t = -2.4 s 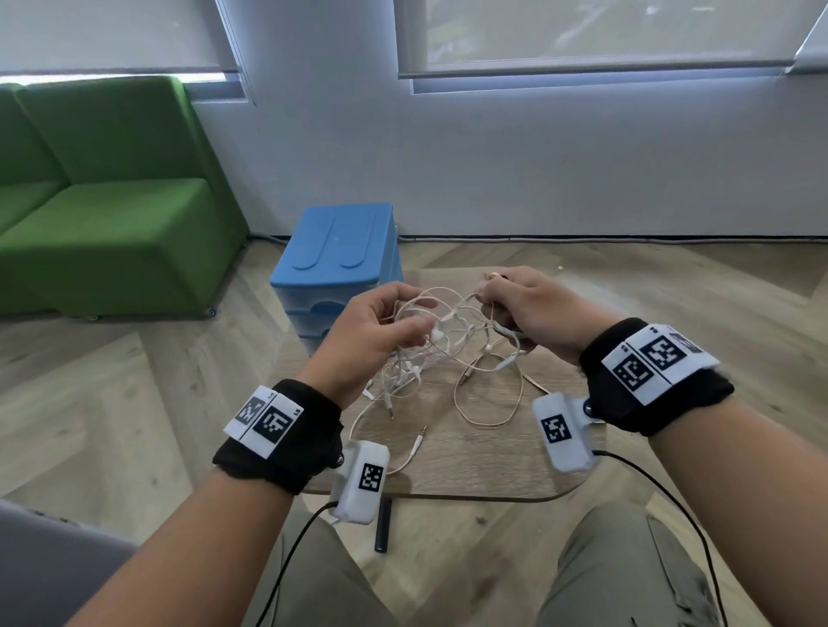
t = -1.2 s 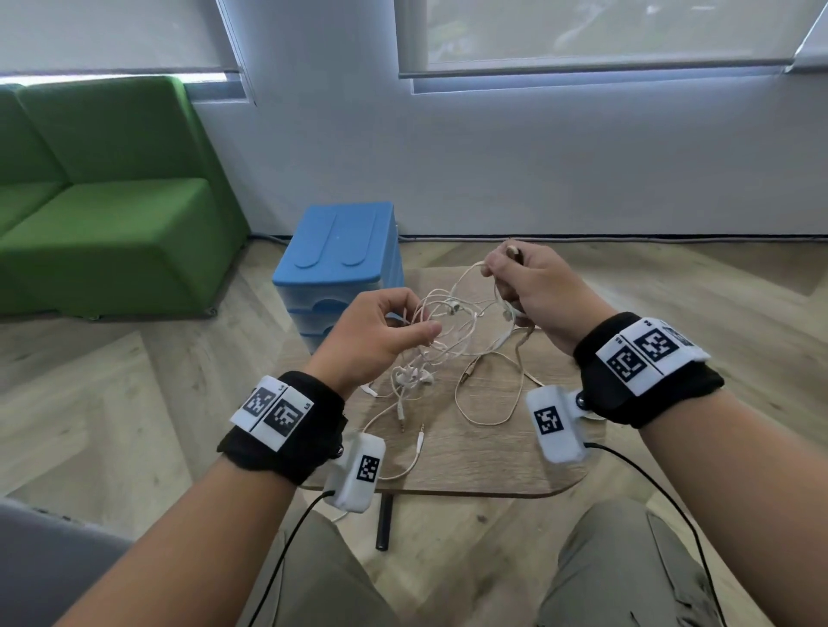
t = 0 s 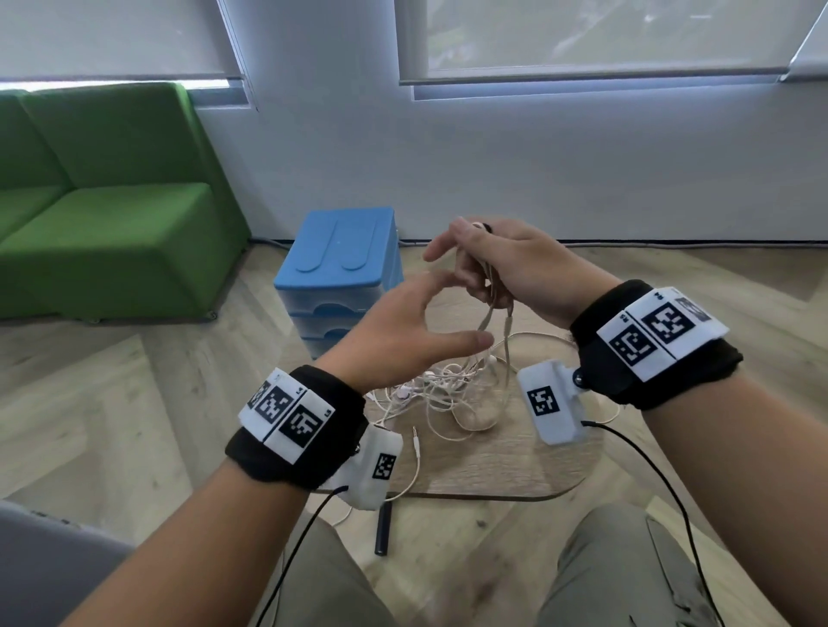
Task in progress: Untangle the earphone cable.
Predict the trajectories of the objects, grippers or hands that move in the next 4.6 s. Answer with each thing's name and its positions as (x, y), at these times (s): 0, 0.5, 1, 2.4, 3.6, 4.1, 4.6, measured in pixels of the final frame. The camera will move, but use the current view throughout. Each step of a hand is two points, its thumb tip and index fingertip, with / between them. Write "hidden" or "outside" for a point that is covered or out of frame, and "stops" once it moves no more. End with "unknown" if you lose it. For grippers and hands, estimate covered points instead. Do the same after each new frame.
beige earphone cable: (499, 330) (502, 308) (502, 361) (496, 360) (530, 326) (476, 337) (464, 333)
tangled white earphone cables: (427, 390) (411, 385) (406, 382) (424, 364) (447, 405) stops
left hand: (492, 333)/(481, 282) (427, 346)/(434, 348) (430, 327)/(434, 328) (405, 331)/(431, 321) (457, 277)/(462, 321) (424, 218)/(453, 232) (406, 224)/(433, 231)
right hand: (457, 218)/(436, 257) (527, 159)/(519, 206) (458, 318)/(467, 320) (456, 303)/(462, 319) (530, 244)/(504, 241) (492, 364)/(516, 352) (501, 365)/(507, 369)

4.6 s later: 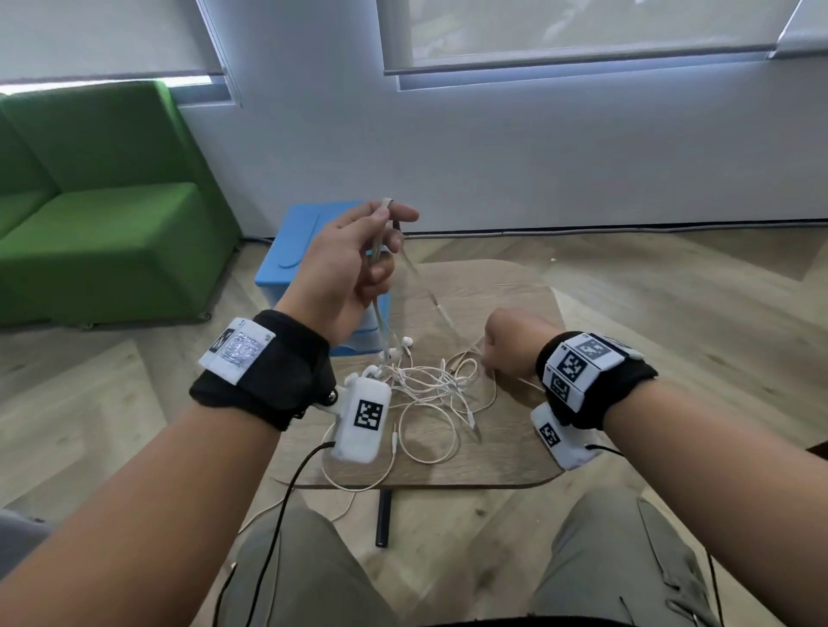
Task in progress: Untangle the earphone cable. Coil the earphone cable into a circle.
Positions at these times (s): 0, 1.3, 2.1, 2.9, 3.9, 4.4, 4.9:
beige earphone cable: (446, 323) (458, 317) (479, 271) (492, 271) (463, 300) stops
left hand: (384, 215)/(410, 221) (406, 225)/(429, 237) (412, 209)/(430, 220) (438, 245)/(461, 248) (434, 292)/(441, 285) (399, 382)/(416, 353) (410, 366)/(426, 337)
right hand: (488, 355)/(495, 358) (510, 300)/(496, 298) (504, 209)/(491, 207) (486, 254)/(480, 248) (504, 288)/(483, 258) (464, 392)/(450, 364) (467, 334)/(478, 342)

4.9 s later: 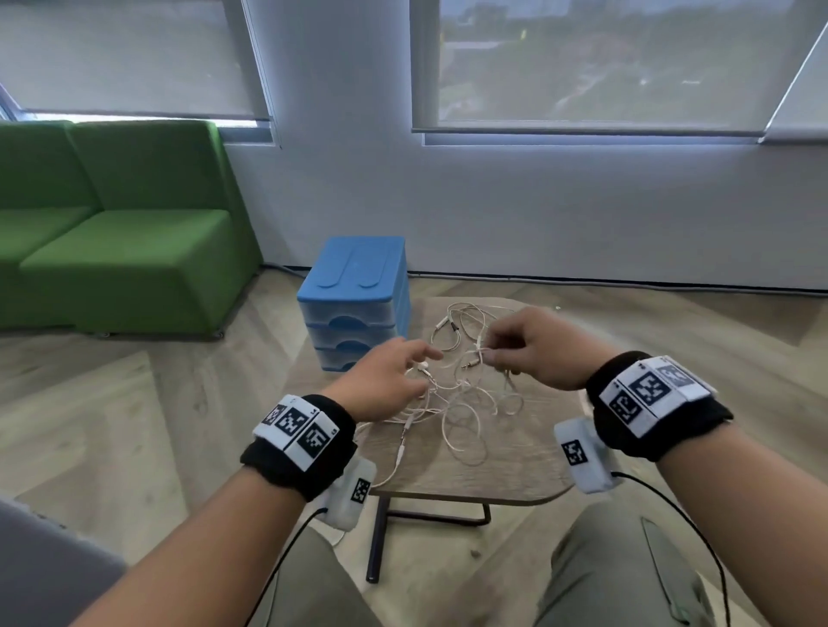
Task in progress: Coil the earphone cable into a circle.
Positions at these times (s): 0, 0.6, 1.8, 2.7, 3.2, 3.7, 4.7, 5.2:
tangled white earphone cables: (446, 394) (440, 377) (471, 416) (430, 358) (417, 335) (415, 336) (419, 343) (417, 355)
left hand: (429, 384)/(444, 359) (441, 340)/(440, 347) (458, 421)/(459, 405) (436, 319)/(456, 321) (418, 287)/(438, 289) (419, 285)/(439, 286) (432, 292)/(443, 296) (433, 295)/(447, 302)
right hand: (482, 357)/(492, 365) (497, 348)/(491, 346) (507, 403)/(511, 392) (498, 324)/(498, 320) (540, 272)/(551, 284) (544, 263)/(552, 287) (543, 285)/(527, 309) (536, 326)/(511, 299)

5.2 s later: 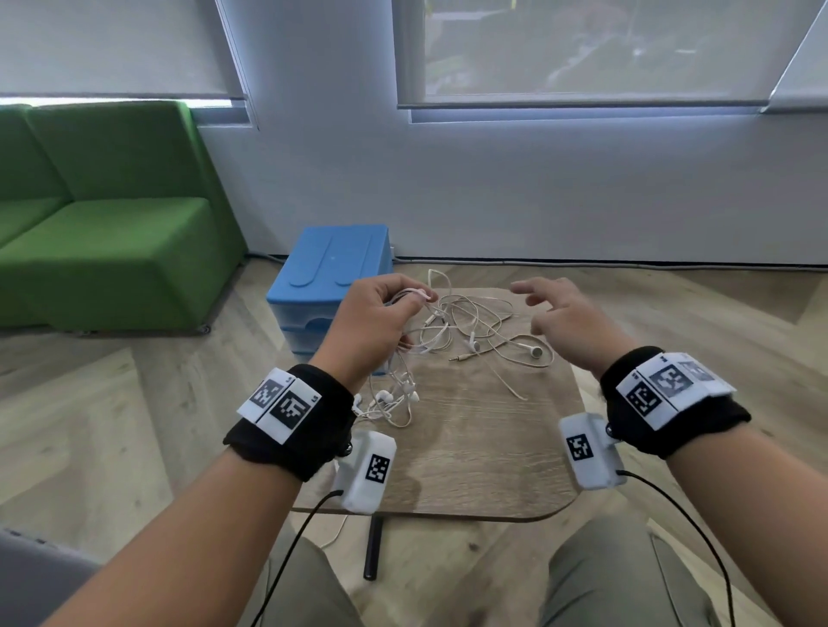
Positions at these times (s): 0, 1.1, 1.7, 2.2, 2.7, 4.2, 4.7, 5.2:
tangled white earphone cables: (404, 356) (423, 348) (421, 346) (427, 346) (435, 370) (430, 386) (427, 380) (424, 391)
left hand: (418, 292)/(433, 299) (435, 320)/(434, 324) (426, 290)/(432, 296) (404, 297)/(424, 291) (427, 321)/(430, 294) (441, 342)/(442, 318) (425, 343)/(425, 298) (418, 315)/(440, 307)
right hand: (533, 321)/(505, 292) (538, 236)/(530, 250) (499, 311)/(504, 306) (462, 345)/(457, 342) (486, 336)/(487, 340) (449, 351)/(458, 345) (500, 266)/(499, 285) (490, 274)/(489, 298)

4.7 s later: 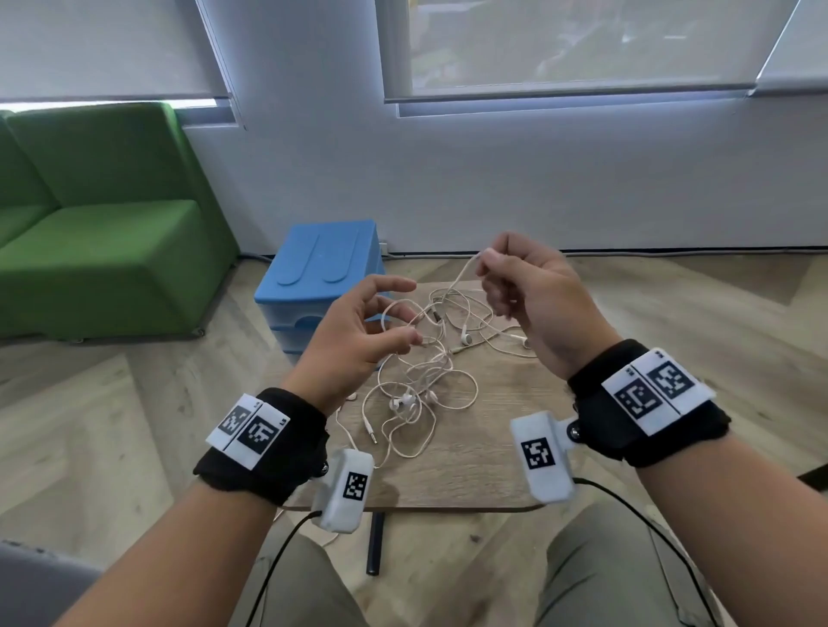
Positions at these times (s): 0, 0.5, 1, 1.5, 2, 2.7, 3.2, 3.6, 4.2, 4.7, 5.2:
tangled white earphone cables: (418, 375) (415, 386) (422, 395) (415, 383) (414, 383) (415, 379) (405, 383) (405, 379) (405, 385) stops
left hand: (414, 337)/(413, 293) (407, 310)/(429, 301) (449, 345)/(447, 348) (427, 315)/(421, 316) (435, 313)/(425, 309) (423, 314)/(430, 314) (388, 293)/(410, 299) (398, 283)/(411, 287) (416, 299)/(418, 286) (432, 312)/(428, 297) (427, 315)/(425, 314)
right hand: (486, 257)/(486, 276) (476, 266)/(476, 290) (489, 275)/(492, 289) (464, 367)/(468, 375) (444, 318)/(453, 328) (507, 241)/(516, 259) (533, 233)/(535, 249) (475, 336)/(475, 343) (431, 302)/(428, 305) (433, 309)/(433, 315) (441, 285)/(441, 294)

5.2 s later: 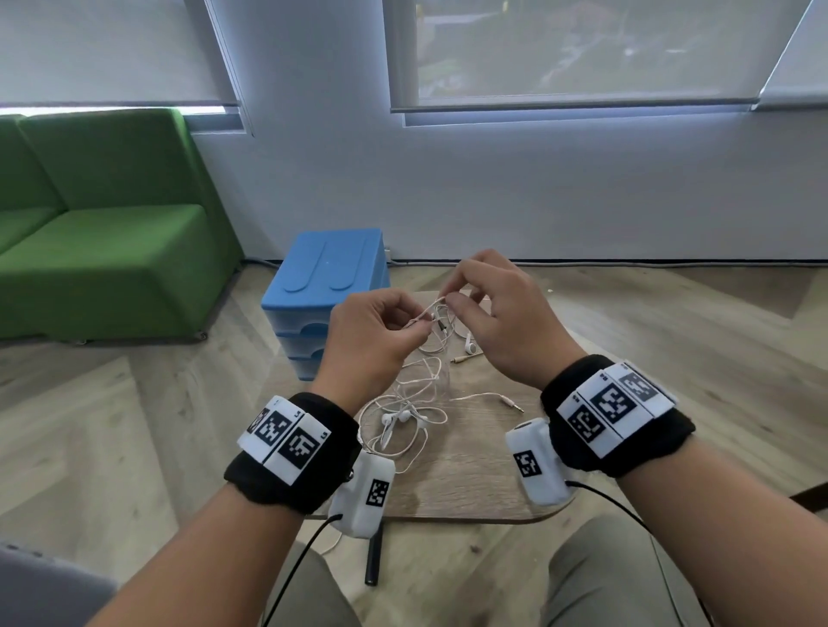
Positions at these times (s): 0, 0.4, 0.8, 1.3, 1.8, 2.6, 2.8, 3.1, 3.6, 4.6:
tangled white earphone cables: (409, 401) (413, 401) (411, 398) (411, 402) (412, 401) (422, 389) (417, 391) (418, 396) (400, 399) (417, 400)
left hand: (433, 324)/(431, 323) (434, 334)/(433, 334) (420, 339)/(427, 298) (414, 325)/(406, 240) (407, 317)/(419, 304) (402, 204)/(404, 177) (418, 226)/(424, 195) (433, 268)/(438, 234) (389, 310)/(398, 330) (428, 292)/(438, 295)
right hand: (447, 295)/(447, 304) (506, 205)/(505, 234) (537, 205)/(542, 226) (437, 318)/(434, 291) (450, 326)/(461, 344) (465, 333)/(461, 358) (459, 343)/(458, 346) (446, 270)/(455, 309) (584, 144)/(571, 176) (441, 304)/(434, 298)

